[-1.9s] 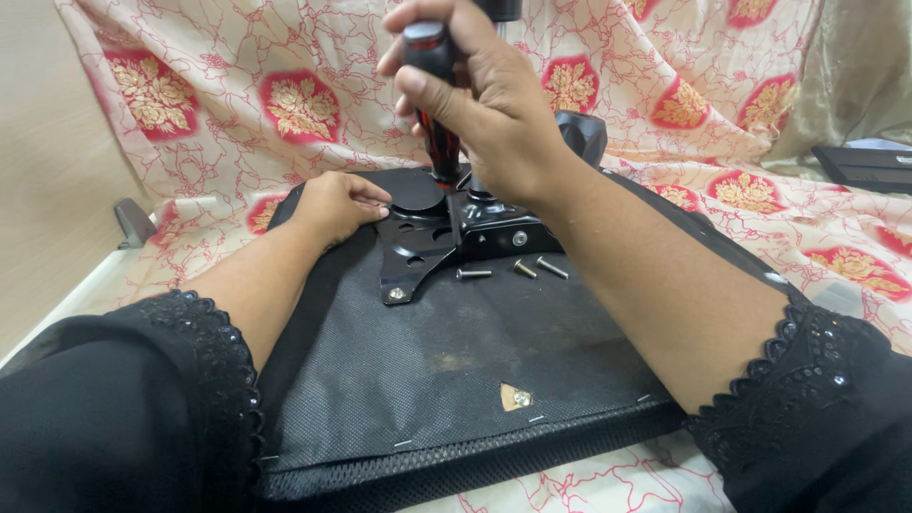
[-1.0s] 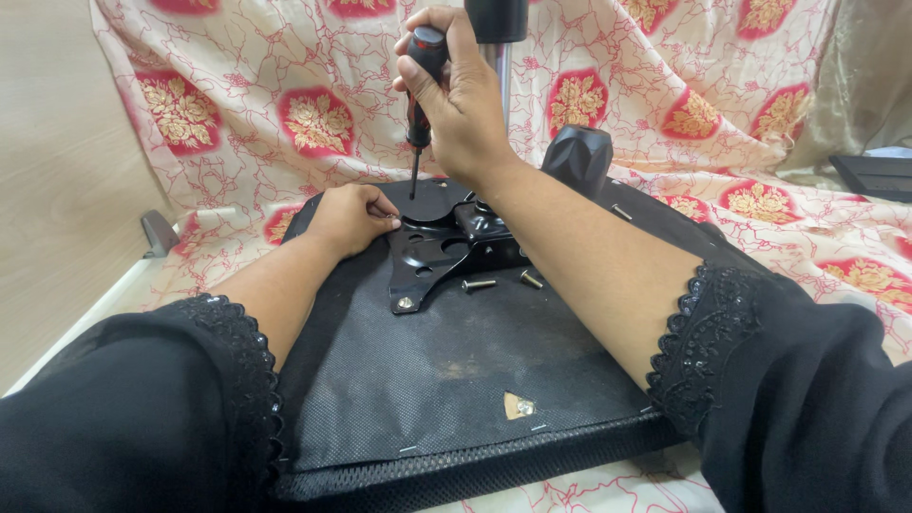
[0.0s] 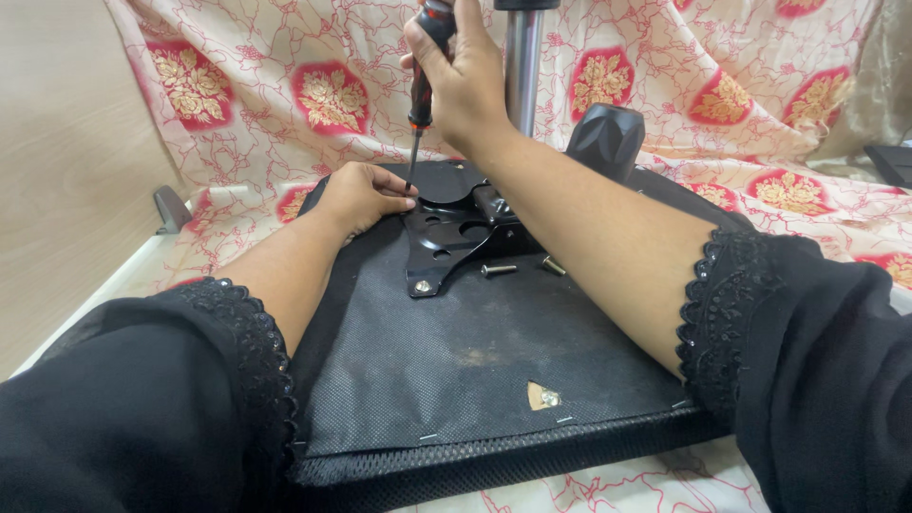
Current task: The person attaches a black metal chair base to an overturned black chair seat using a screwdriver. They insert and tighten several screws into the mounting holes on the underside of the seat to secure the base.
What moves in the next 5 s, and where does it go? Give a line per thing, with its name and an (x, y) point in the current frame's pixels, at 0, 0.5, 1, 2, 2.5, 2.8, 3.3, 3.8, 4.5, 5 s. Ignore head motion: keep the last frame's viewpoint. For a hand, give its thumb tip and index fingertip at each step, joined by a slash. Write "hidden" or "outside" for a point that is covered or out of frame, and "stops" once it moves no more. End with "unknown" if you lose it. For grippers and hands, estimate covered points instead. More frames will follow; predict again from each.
black and red screwdriver: (422, 100) (413, 92) (412, 94) (409, 96) (404, 99) (406, 100) (405, 96) (402, 96) (405, 97) (411, 99)
left hand: (411, 207)/(411, 194) (409, 206)/(410, 193) (407, 203)/(408, 186) (410, 195)/(411, 189) (408, 199)/(411, 189) (409, 201)/(412, 189) (416, 191)/(400, 187) (416, 191)/(404, 187) (414, 182)/(401, 176) (415, 182)/(405, 179)
right hand: (407, 33)/(420, 11) (393, 17)/outside (390, 24)/outside (395, 38)/outside (390, 51)/outside (375, 62)/outside (400, 43)/outside (375, 68)/outside (391, 28)/outside (395, 42)/outside

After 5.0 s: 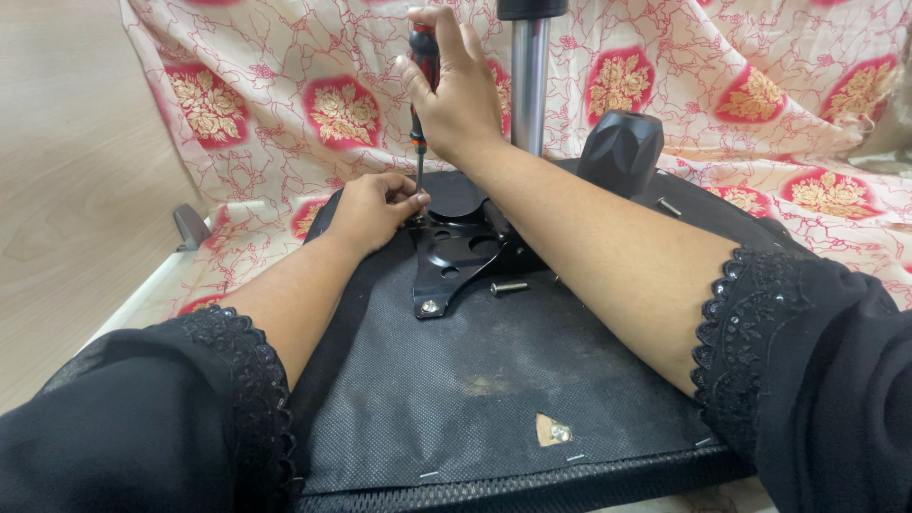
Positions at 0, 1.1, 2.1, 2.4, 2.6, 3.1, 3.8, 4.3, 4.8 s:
left hand: (425, 199)/(416, 197) (427, 198)/(423, 194) (427, 196)/(426, 196) (424, 194)/(431, 196) (420, 194)/(430, 187) (424, 194)/(428, 184) (421, 197)/(431, 179) (418, 190)/(422, 189) (431, 190)/(424, 186)
right hand: (403, 66)/(415, 18) (386, 84)/(404, 22) (385, 79)/(403, 24) (395, 81)/(393, 12) (399, 96)/(410, 16) (394, 96)/(408, 25) (385, 98)/(405, 19) (393, 90)/(410, 19) (390, 108)/(404, 24)

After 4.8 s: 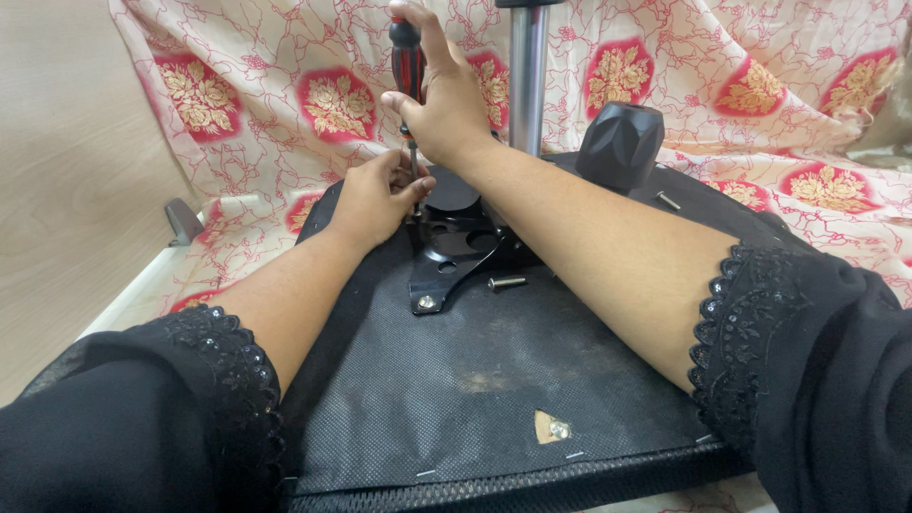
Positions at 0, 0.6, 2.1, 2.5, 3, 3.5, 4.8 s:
left hand: (427, 182)/(420, 178) (409, 175)/(417, 170) (420, 181)/(423, 179) (415, 180)/(426, 165) (422, 185)/(412, 182) (419, 187)/(424, 176) (414, 185)/(422, 172)
right hand: (385, 98)/(398, 10) (387, 98)/(399, 13) (390, 81)/(403, 56) (389, 95)/(405, 11) (386, 82)/(398, 15) (387, 103)/(407, 14) (384, 104)/(409, 14)

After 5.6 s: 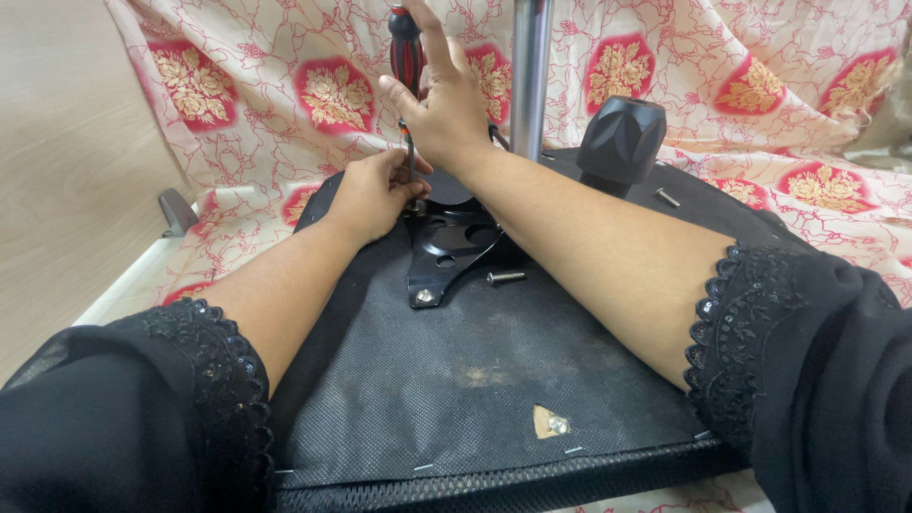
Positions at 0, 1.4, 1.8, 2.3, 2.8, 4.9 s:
left hand: (419, 186)/(424, 173) (413, 233)/(419, 202) (396, 237)/(406, 208) (401, 246)/(405, 213) (404, 250)/(410, 223) (231, 423)/(232, 405)
right hand: (384, 86)/outside (402, 74)/outside (409, 80)/(419, 2) (399, 82)/(426, 3) (397, 87)/(413, 13) unknown

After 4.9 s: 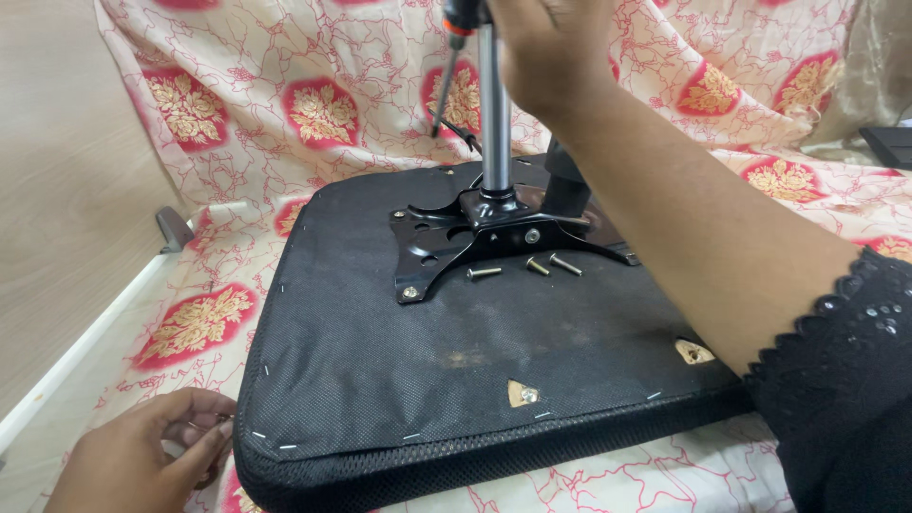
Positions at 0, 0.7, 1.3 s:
left hand: (221, 434)/(222, 417) (229, 440)/(215, 426) (183, 413)/(196, 397)

